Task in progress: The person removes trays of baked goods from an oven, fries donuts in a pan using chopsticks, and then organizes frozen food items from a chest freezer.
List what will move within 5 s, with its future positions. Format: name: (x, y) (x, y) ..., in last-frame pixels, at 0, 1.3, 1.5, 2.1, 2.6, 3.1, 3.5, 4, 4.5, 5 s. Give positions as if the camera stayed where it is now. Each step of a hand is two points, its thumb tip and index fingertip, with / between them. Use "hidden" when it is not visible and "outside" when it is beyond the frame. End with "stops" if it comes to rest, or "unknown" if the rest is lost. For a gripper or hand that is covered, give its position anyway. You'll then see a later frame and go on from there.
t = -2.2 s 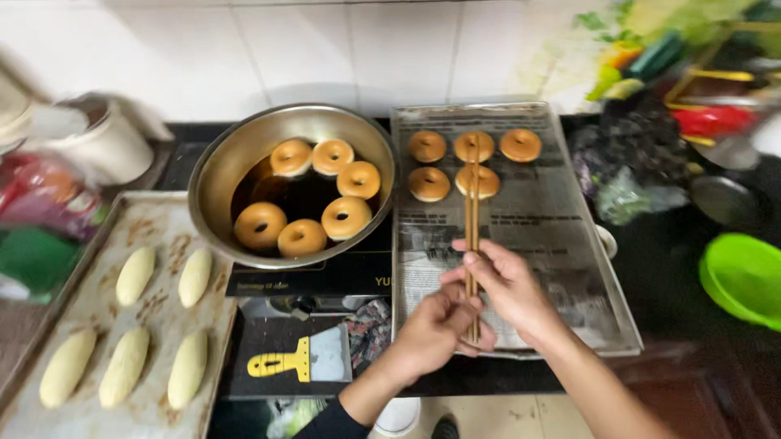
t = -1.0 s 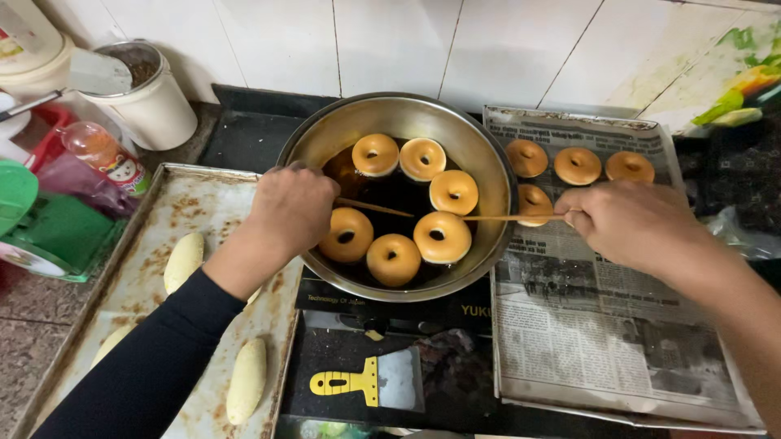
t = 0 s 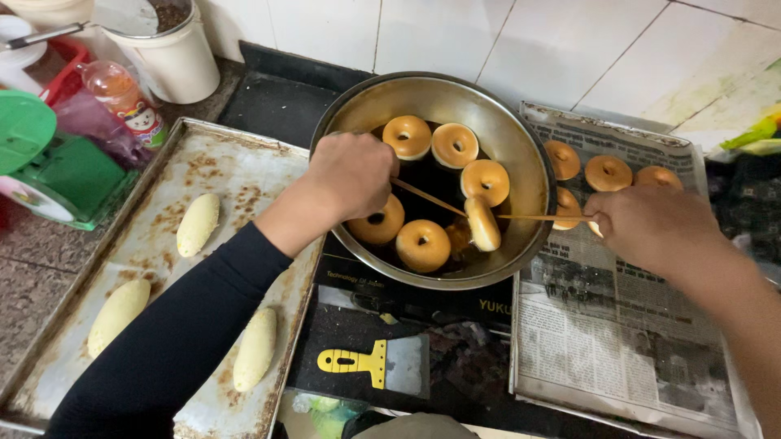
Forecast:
wooden chopstick: (409, 189) (387, 134) (369, 141) (390, 143) (389, 149) (386, 152) (374, 134) (399, 112) (591, 299) (605, 379)
wooden chopstick: (555, 218) (540, 178) (511, 167) (534, 187) (537, 194) (534, 186) (557, 176) (558, 173) (644, 295) (595, 363)
fried donut: (406, 137) (406, 137) (403, 138) (393, 142) (386, 146) (375, 161) stops
fried donut: (454, 145) (454, 145) (454, 145) (440, 155) (435, 153) (432, 148) (420, 149) stops
fried donut: (484, 183) (484, 183) (484, 183) (485, 182) (482, 175) (480, 166) (471, 160) stops
left hand: (372, 183)/(375, 185) (341, 150)/(342, 149) (337, 152)/(340, 156) (353, 156)/(364, 154) (354, 160)/(357, 160) (355, 162)/(360, 164) (359, 145)/(394, 127) (326, 188)/(356, 143) (514, 392)/(561, 324) outside/(593, 434)
right hand: (606, 221)/(592, 219) (573, 200)/(557, 185) (537, 189)/(533, 183) (573, 207)/(560, 201) (570, 210)/(556, 204) (570, 211)/(549, 194) (578, 198)/(568, 174) (595, 205)/(578, 180) (660, 347)/(673, 316) (583, 430)/(591, 406)

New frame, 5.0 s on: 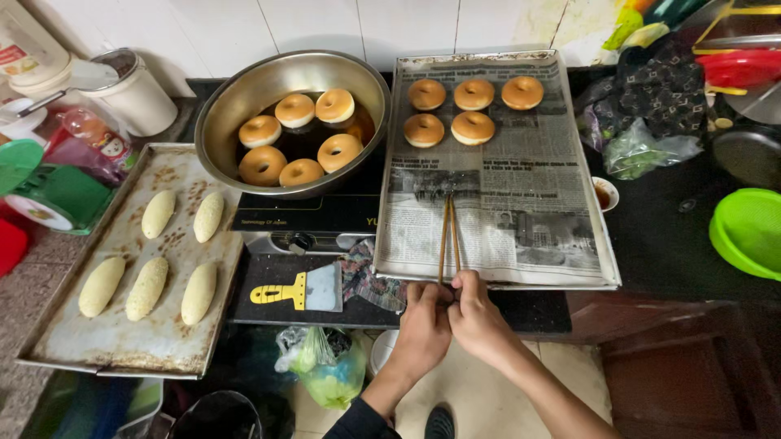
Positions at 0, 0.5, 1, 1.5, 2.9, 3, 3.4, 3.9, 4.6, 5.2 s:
wooden chopstick: (443, 241) (445, 266) hidden hidden hidden hidden hidden hidden hidden hidden
wooden chopstick: (456, 241) (465, 267) hidden hidden hidden hidden hidden hidden hidden hidden
left hand: (439, 308)/(446, 293) (388, 305)/(378, 288) outside outside unknown
right hand: (455, 300)/(460, 279) (472, 282)/(490, 279) (70, 408)/outside outside unknown

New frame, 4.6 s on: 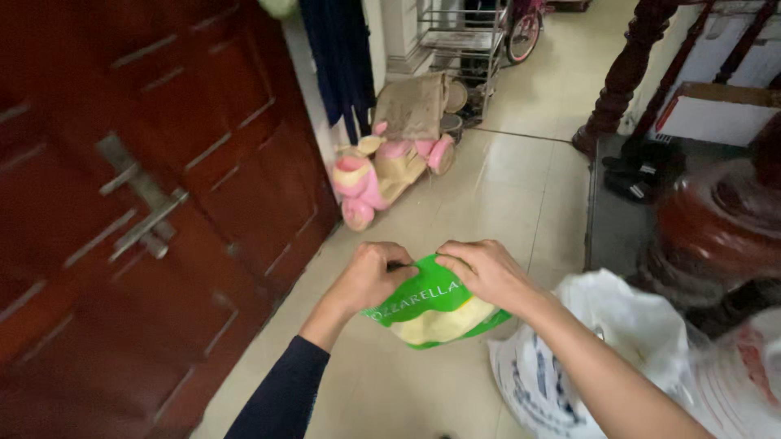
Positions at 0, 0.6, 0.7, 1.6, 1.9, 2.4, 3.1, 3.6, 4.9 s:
green mozzarella bag: (430, 301) (452, 110) (465, 90) outside outside outside outside outside outside
left hand: (413, 272)/(410, 267) (462, 64)/(462, 66) (472, 49)/(470, 53) outside outside outside outside outside outside
right hand: (440, 262)/(438, 258) (471, 66)/(471, 68) (485, 49)/(485, 51) outside outside outside outside outside outside

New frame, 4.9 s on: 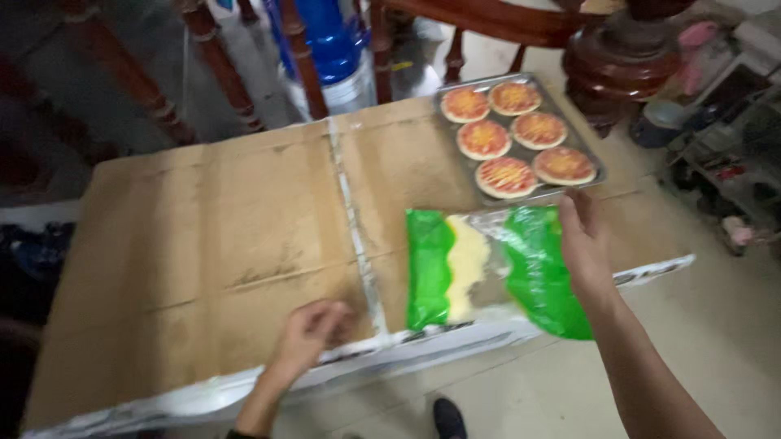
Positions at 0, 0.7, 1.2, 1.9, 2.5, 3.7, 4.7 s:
cardboard-covered freezer lid: (207, 262) (222, 253) (153, 218) (81, 10) hidden hidden hidden
left hand: (337, 307)/(347, 317) (210, 380)/(236, 396) (58, 317)/(114, 316) (38, 9)/outside (214, 308)/(217, 307) (294, 311)/(293, 314) (233, 281)/(236, 289)
right hand: (564, 200)/(562, 191) (326, 299)/(326, 301) (379, 196)/(353, 188) (220, 113)/(214, 114) (240, 245)/(241, 251) (278, 266)/(278, 270) (233, 290)/(236, 289)

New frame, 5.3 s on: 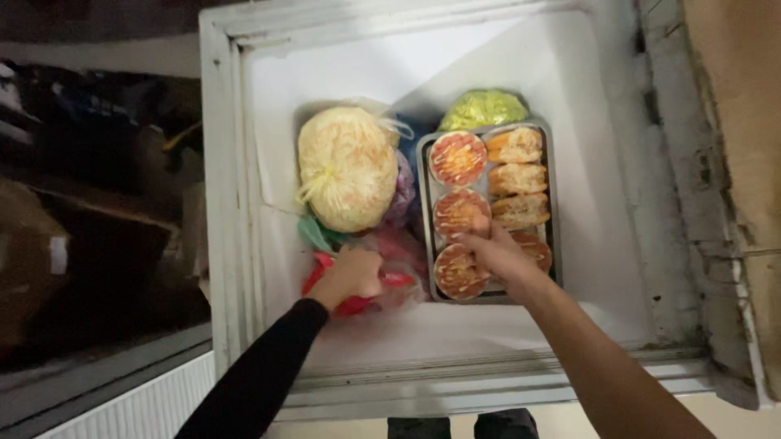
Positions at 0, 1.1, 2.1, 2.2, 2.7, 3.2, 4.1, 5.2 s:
small red sausage packet: (372, 283) (595, 156) outside outside outside outside outside outside
red QMD sausage bag: (320, 278) (320, 278) (320, 278) (320, 278) (320, 278) (320, 278) (320, 278) (348, 287)
small sausage piece: (480, 227) (726, 133) outside outside hidden hidden hidden hidden
left hand: (383, 284)/(372, 273) (614, 191)/(608, 140) outside outside outside (743, 142)/(734, 137) (455, 154)/(452, 120) (338, 291)/(328, 295)
right hand: (463, 237)/(467, 235) (732, 138)/(691, 132) outside outside outside outside (657, 135)/(651, 121) (425, 249)/(422, 241)

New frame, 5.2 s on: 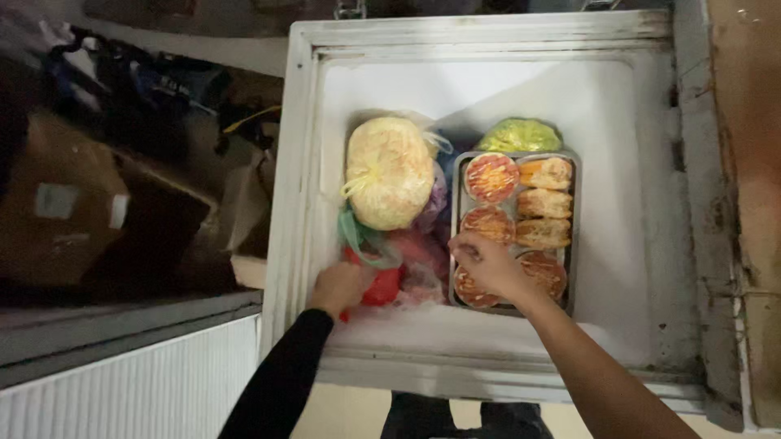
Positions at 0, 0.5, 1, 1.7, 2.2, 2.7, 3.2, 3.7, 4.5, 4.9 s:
red QMD sausage bag: (372, 280) (414, 253) (306, 169) (507, 24) outside outside outside hidden hidden hidden
clear plastic bag of meat: (419, 285) (419, 285) (419, 285) (419, 285) (419, 285) (419, 285) (419, 285) (405, 286) (405, 293) (404, 265)
left hand: (364, 282)/(354, 285) (386, 226)/(385, 232) (148, 111)/(153, 166) (445, 163)/(442, 149) outside (636, 198)/(637, 188) (382, 234)/(376, 228) (388, 279)/(384, 280) (404, 273)/(405, 277) (409, 252)/(429, 247)
right hand: (453, 252)/(451, 245) (469, 276)/(468, 233) (344, 202)/(332, 174) (548, 156)/(556, 95) outside outside (497, 192)/(489, 196) (477, 212)/(471, 214) (456, 222)/(452, 229) (417, 281)/(411, 257)

